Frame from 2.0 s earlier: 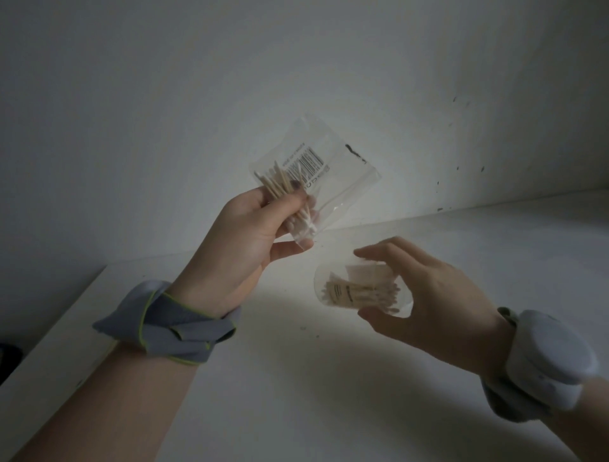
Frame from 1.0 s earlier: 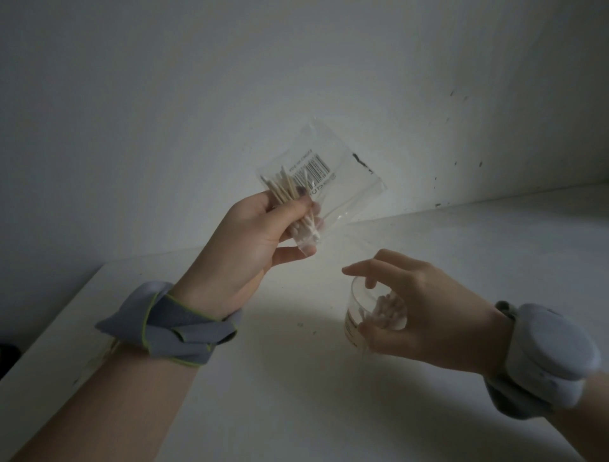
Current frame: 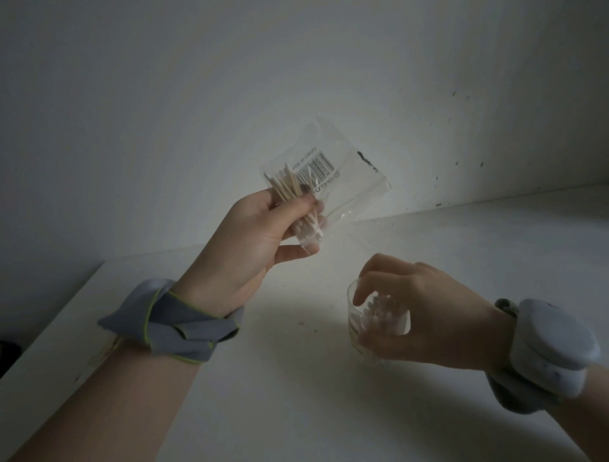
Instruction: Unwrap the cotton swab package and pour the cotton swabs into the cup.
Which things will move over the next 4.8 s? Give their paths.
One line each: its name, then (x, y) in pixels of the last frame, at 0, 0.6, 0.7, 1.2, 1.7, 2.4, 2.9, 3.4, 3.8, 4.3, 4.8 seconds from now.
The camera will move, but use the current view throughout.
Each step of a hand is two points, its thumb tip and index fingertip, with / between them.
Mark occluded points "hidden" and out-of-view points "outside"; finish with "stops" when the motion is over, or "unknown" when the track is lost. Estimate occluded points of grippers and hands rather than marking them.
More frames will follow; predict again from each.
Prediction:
clear plastic swab bag with barcode: (324, 180) (314, 171) (307, 164) (320, 174) (332, 189) (332, 191) (318, 172) (315, 174) (320, 180) (333, 193) (341, 205)
clear plastic cup of swabs: (377, 321) (365, 280) (370, 266) (369, 290) (376, 311) (380, 322) (353, 274) (359, 285) (365, 306) (371, 315) (376, 323)
small bunch of wooden cotton swabs: (293, 197) (281, 188) (276, 184) (287, 192) (302, 203) (301, 204) (286, 189) (285, 192) (291, 197) (302, 207) (313, 220)
left hand: (315, 194)/(324, 204) (302, 182)/(312, 193) (297, 176)/(303, 193) (308, 186)/(318, 200) (322, 201)/(331, 210) (322, 204)/(331, 211) (305, 187)/(318, 198) (304, 188)/(315, 201) (309, 195)/(320, 206) (320, 208)/(331, 216) (329, 219)/(340, 223)
right hand: (358, 346)/(351, 308) (360, 298)/(376, 240) (367, 287)/(382, 210) (360, 306)/(353, 248) (358, 332)/(339, 277) (362, 349)/(330, 272) (356, 296)/(363, 243) (371, 284)/(354, 227) (365, 308)/(344, 257) (354, 330)/(329, 263) (343, 334)/(330, 253)

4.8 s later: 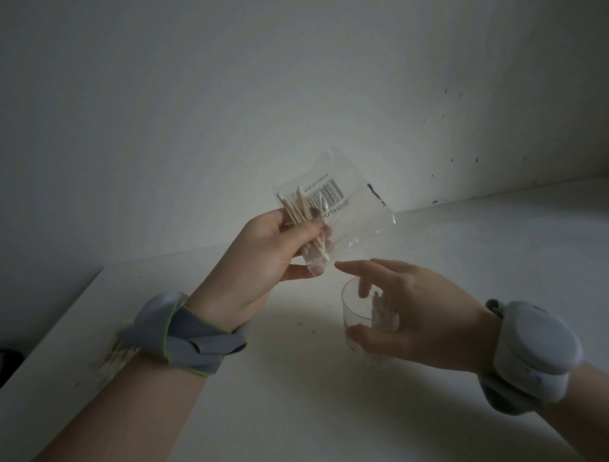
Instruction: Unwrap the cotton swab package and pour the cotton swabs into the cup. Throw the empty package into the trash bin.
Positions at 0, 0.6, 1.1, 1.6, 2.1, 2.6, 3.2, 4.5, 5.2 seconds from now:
clear plastic swab bag with barcode: (334, 206) (347, 234) (374, 229) (363, 234) (356, 246) (365, 237) (364, 218) hidden outside
small bunch of wooden cotton swabs: (305, 221) (322, 242) (348, 236) (347, 244) (355, 269) (361, 321) (361, 321) hidden hidden
left hand: (322, 220)/(333, 223) (340, 245)/(342, 234) (347, 252)/(351, 247) (344, 266)/(338, 264) (348, 271)/(339, 274) (351, 268)/(340, 271) (340, 247)/(330, 247) unknown
right hand: (338, 334)/(324, 253) (367, 249)/(360, 251) (376, 250)/(381, 250) (382, 257)/(366, 258) (370, 263)/(363, 266) (376, 257)/(363, 252) (388, 245)/(375, 247) unknown

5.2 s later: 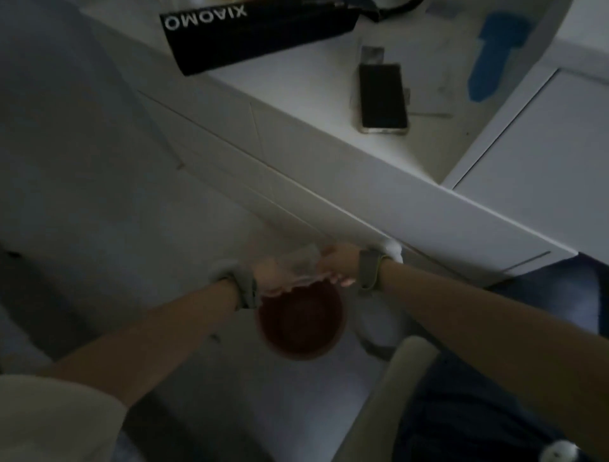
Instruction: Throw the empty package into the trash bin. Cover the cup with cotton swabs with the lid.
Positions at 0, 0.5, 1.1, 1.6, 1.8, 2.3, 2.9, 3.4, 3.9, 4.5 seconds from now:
left hand: (288, 278)/(288, 283) (300, 288)/(292, 290) (466, 251)/(438, 250) unknown
right hand: (315, 267)/(318, 270) (328, 279)/(335, 286) (443, 216)/(435, 214) unknown

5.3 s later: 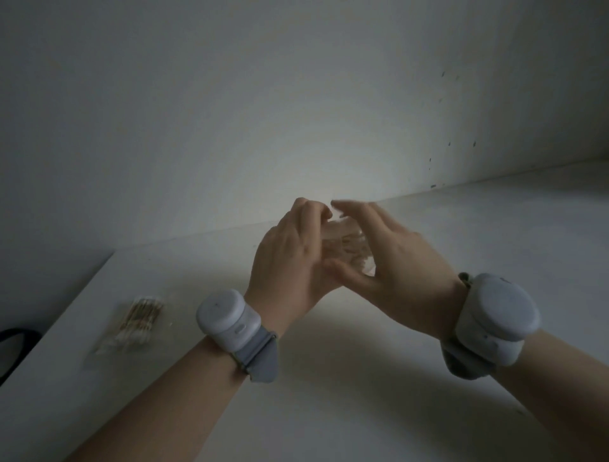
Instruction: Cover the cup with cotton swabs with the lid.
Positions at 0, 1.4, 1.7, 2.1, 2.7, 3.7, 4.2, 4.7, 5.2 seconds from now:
clear plastic cup of swabs: (344, 247) (366, 247) (345, 226) (338, 234) (344, 246) (343, 241) (330, 234) (346, 251) (350, 271)
left hand: (353, 260)/(327, 217) (388, 277)/(362, 225) (363, 251)/(347, 223) (351, 267)/(348, 217) (357, 277)/(355, 218) (347, 270)/(352, 207) (342, 267)/(338, 208) (335, 274)/(326, 207) (348, 301)/(339, 256)
right hand: (323, 262)/(327, 201) (376, 206)/(357, 207) (384, 193)/(370, 193) (350, 247)/(333, 223) (337, 265)/(315, 225) (336, 266)/(317, 219) (354, 246)/(345, 218) (338, 264)/(333, 212) (329, 280)/(327, 222)

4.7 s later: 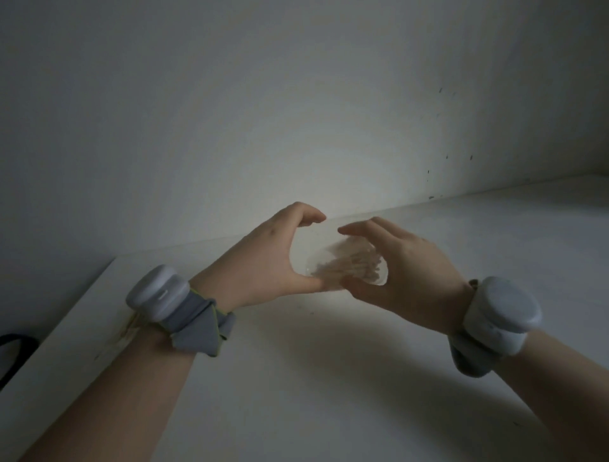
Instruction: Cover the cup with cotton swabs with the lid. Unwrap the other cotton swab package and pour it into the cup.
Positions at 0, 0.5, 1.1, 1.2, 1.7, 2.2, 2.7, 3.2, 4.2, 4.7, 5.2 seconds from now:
clear plastic cup of swabs: (346, 263) (350, 282) (353, 295) stops
clear plastic pack full of cotton swabs: (128, 330) (128, 330) (128, 330) (128, 330) (128, 330) (79, 351) (29, 373) (322, 148) (353, 208) (345, 198) (340, 202)
left hand: (335, 284)/(327, 219) (347, 312)/(339, 267) (352, 320)/(348, 279) (352, 321)/(348, 280) (339, 308)/(340, 272) (208, 320)/(195, 282) (175, 314)/(160, 281) (330, 169)/(304, 140) (353, 224)/(355, 231) (352, 220)/(354, 224) (351, 209)/(357, 215)
right hand: (338, 275)/(334, 224) (330, 290)/(328, 233) (323, 292)/(326, 241) (323, 294)/(325, 241) (327, 280)/(330, 229) (177, 292)/(192, 281) (173, 296)/(173, 272) (343, 191)/(334, 204) (355, 220)/(351, 208) (352, 212)/(349, 220) (357, 211)/(354, 221)

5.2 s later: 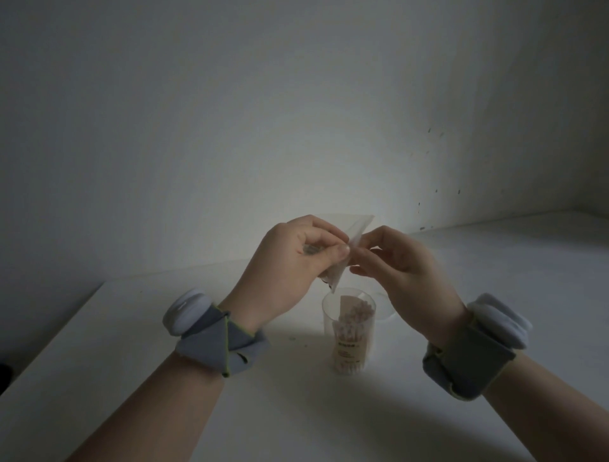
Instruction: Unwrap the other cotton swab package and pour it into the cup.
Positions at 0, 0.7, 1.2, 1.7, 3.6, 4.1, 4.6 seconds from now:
clear plastic cup of swabs: (350, 331) (350, 331) (350, 331) (350, 331) (350, 331) (335, 282) (334, 307)
clear plastic pack full of cotton swabs: (339, 246) (343, 245) (330, 220) (318, 227) (311, 220) (291, 178) (282, 171)
left hand: (347, 244)/(352, 250) (343, 230)/(340, 237) (326, 236)/(337, 246) (316, 252)/(318, 252) (310, 249)/(314, 240) (288, 213)/(297, 201) (289, 206)/(293, 195)
right hand: (353, 248)/(349, 256) (365, 252)/(361, 260) (350, 242)/(345, 241) (335, 248)/(337, 263) unknown

